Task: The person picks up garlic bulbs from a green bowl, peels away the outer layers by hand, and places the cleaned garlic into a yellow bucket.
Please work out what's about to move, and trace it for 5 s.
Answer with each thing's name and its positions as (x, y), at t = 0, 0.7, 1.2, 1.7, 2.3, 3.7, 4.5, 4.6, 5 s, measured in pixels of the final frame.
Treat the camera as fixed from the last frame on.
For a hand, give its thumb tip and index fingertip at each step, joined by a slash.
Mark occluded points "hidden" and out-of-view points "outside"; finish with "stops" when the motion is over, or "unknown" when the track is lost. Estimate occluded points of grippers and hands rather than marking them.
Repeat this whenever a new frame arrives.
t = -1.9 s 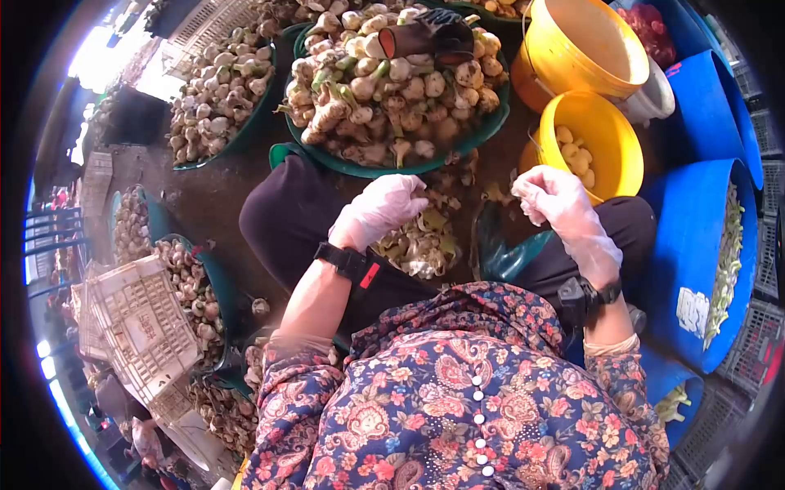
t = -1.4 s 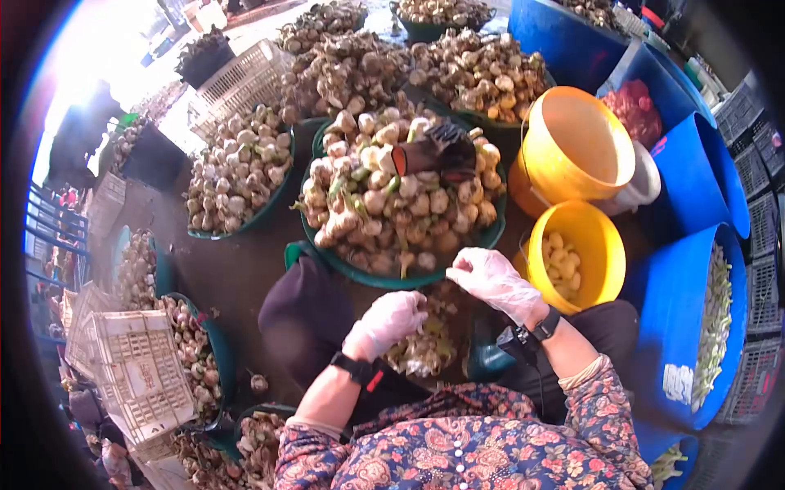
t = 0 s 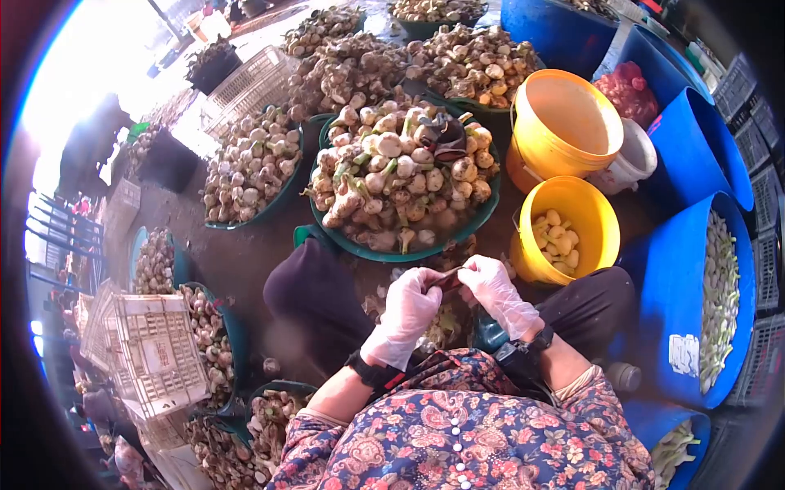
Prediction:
brown and black work glove: (446, 281) (447, 307) (449, 283) (451, 307) (451, 293) (419, 270) (406, 272) (406, 269) hidden
left hand: (436, 291)/(439, 279) (452, 321)/(451, 299) (432, 274)/(463, 305) (442, 271)/(469, 283) (447, 288)/(460, 285) (380, 247)/(413, 229) (406, 231)/(420, 236) (377, 238)/(413, 240) (357, 231)/(373, 230)
right hand: (459, 273)/(461, 278) (446, 297)/(447, 293) (444, 301)/(441, 307) (454, 284)/(451, 289) (463, 282)/(454, 291) (446, 309)/(448, 301) (418, 316)/(412, 309) (418, 313)/(416, 300) (424, 271)/(432, 270)

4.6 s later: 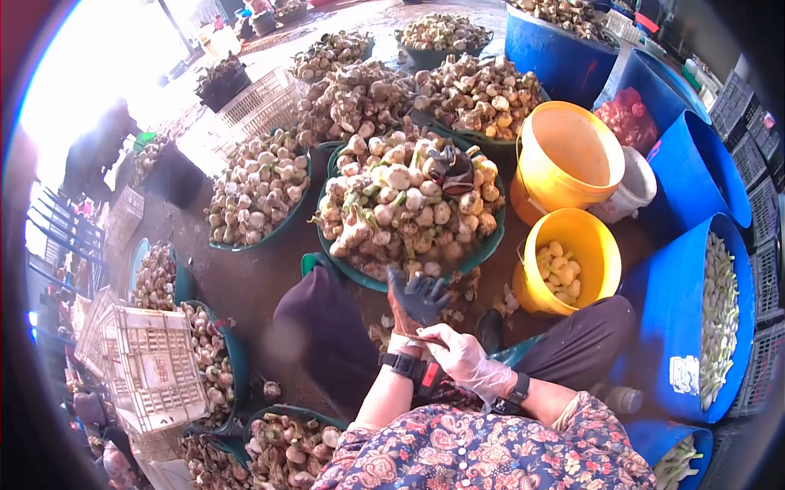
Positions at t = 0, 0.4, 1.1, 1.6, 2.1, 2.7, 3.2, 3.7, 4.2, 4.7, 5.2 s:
brown and black work glove: (453, 170) (453, 170) (446, 208) (466, 265) (449, 293) (465, 294) (452, 306) (456, 312) (471, 320) (481, 315) hidden
left hand: (388, 271)/(421, 273) (367, 263)/(383, 263) (419, 196)/(433, 206) (399, 230)/(405, 233) (453, 291)/(448, 301) (464, 326)/(451, 320) (471, 350)/(457, 355) (469, 360)/(459, 355) (473, 369)/(469, 362) (479, 381)/(474, 372) (476, 392)/(466, 380)
right hand: (428, 346)/(427, 333) (434, 305)/(442, 303) (457, 197)/(446, 193) (477, 252)/(471, 248) (461, 290)/(463, 282) (462, 295)/(455, 292) (453, 307)/(441, 301) (460, 280)/(435, 284) (456, 308)/(443, 300) (485, 282)/(461, 286) (470, 281)/(451, 285)

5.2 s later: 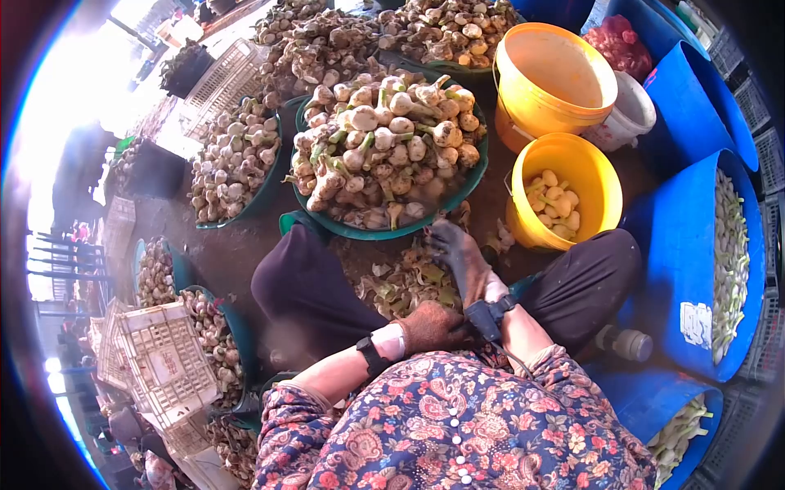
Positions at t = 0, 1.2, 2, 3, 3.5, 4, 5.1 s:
small cutter with red band: hidden (410, 260) (435, 252) (456, 241) (461, 244) (478, 234) (463, 239)
left hand: (467, 342)/(456, 329) (397, 242)/(420, 242) (437, 267)/(423, 227) (445, 247)/(454, 241) (451, 229)/(453, 225) (458, 137)/(441, 127) (433, 262)/(404, 221)
right hand: (448, 219)/(430, 226) (437, 246)/(435, 239) (433, 256)/(417, 245) (438, 247)/(466, 223) (455, 233)/(465, 223) (471, 224)/(449, 236) (452, 224)/(435, 237)

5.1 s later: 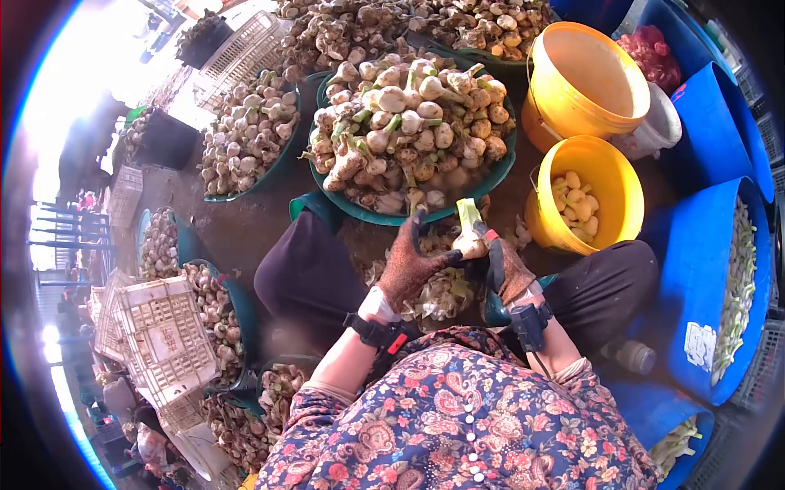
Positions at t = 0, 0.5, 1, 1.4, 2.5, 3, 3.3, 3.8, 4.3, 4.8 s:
small cutter with red band: (488, 235) (484, 267) (507, 226) (506, 227) (504, 231) (483, 243) (498, 253) (524, 214) (508, 214) (491, 214)
garlic bulb with stalk: (470, 239) (458, 251) (480, 232) (519, 211) hidden hidden hidden hidden hidden hidden
garlic bulb with stalk: hidden hidden hidden hidden (462, 225) (466, 254) (457, 240) (492, 219) (632, 187) (598, 206)
left hand: (458, 257)/(429, 211) (437, 252)/(442, 248) (447, 278)/(451, 268) (427, 274)/(428, 253) (478, 237)/(473, 206) (463, 261)/(469, 241) (447, 226)/(456, 231) (455, 302)/(459, 289) (421, 133)/(410, 107) (474, 202)/(464, 184)
right hand: (478, 219)/(460, 230) (464, 264)/(453, 227) (501, 221)/(488, 217) (551, 200)/(530, 195) (493, 216)/(482, 227) (473, 238)/(468, 238) (480, 245)/(469, 219) (521, 200)/(506, 201) (564, 188)/(523, 176) (486, 196)/(479, 203)

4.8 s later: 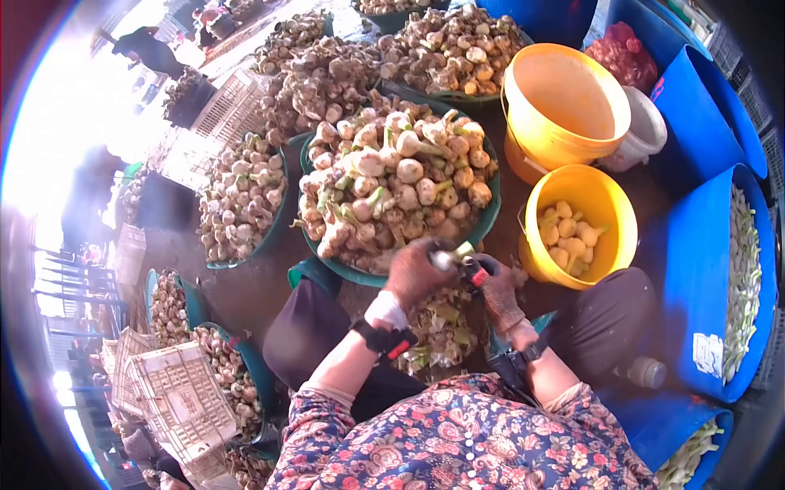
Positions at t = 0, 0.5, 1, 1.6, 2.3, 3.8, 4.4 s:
small cutter with red band: (477, 274) (486, 285) (478, 300) (510, 271) hidden (490, 271) (478, 289)
garlic bulb with stalk: (446, 258) (455, 286) (459, 294) (483, 277) (505, 243) hidden hidden
garlic bulb with stalk: hidden hidden hidden hidden hidden (457, 273) (451, 288)
left hand: (458, 267)/(447, 248) (461, 306)/(454, 279) (442, 286)/(448, 286) (449, 353)/(451, 340) (428, 315)/(425, 310) (451, 270)/(454, 260) (465, 308)/(448, 277)
right hand: (470, 258)/(465, 264) (475, 275)/(463, 286) (467, 291)/(455, 282) (504, 255)/(493, 260) (527, 241)/(513, 250) (486, 255)/(468, 268) (469, 280)/(464, 283)

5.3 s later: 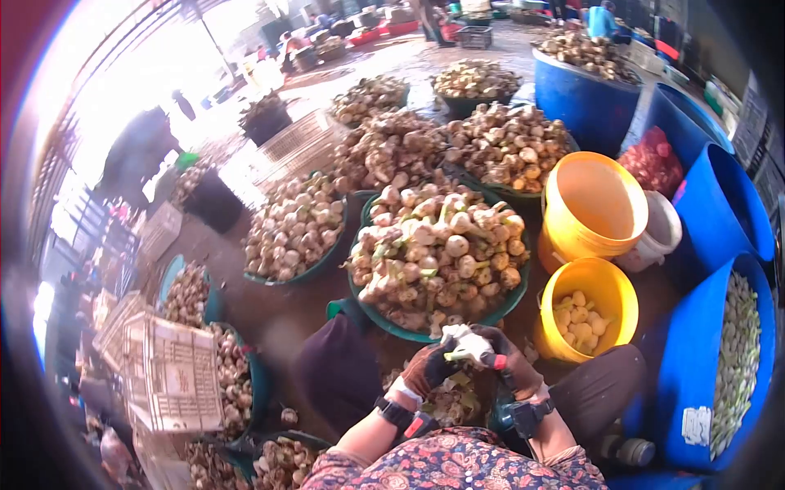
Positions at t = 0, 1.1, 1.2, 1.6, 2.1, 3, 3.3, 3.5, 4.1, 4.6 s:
small cutter with red band: (495, 361) (530, 329) (522, 330) (492, 334) (518, 329) (517, 329) (502, 337) (500, 341) (503, 345) (488, 353)
garlic bulb with stalk: (470, 347) (504, 336) (517, 327) (591, 313) hidden hidden hidden hidden hidden hidden
garlic bulb with stalk: hidden hidden hidden hidden hidden hidden (489, 329) (483, 338) (482, 346) (480, 365)
left hand: (461, 365)/(465, 347) (439, 387)/(428, 370) (460, 360)/(448, 351) (496, 337)/(492, 344) (530, 328)/(522, 340) (473, 276)/(478, 254) (494, 343)/(491, 314) (490, 354)/(488, 320) (491, 370)/(480, 333) (466, 368)/(474, 354)
right hand: (483, 357)/(477, 330) (530, 320)/(518, 333) (543, 316)/(528, 318) (486, 334)/(494, 323) (520, 322)/(508, 326) (516, 315)/(497, 325) (499, 321)/(492, 329) (494, 330)/(488, 339) (482, 354)/(483, 336) (478, 346)/(469, 356)

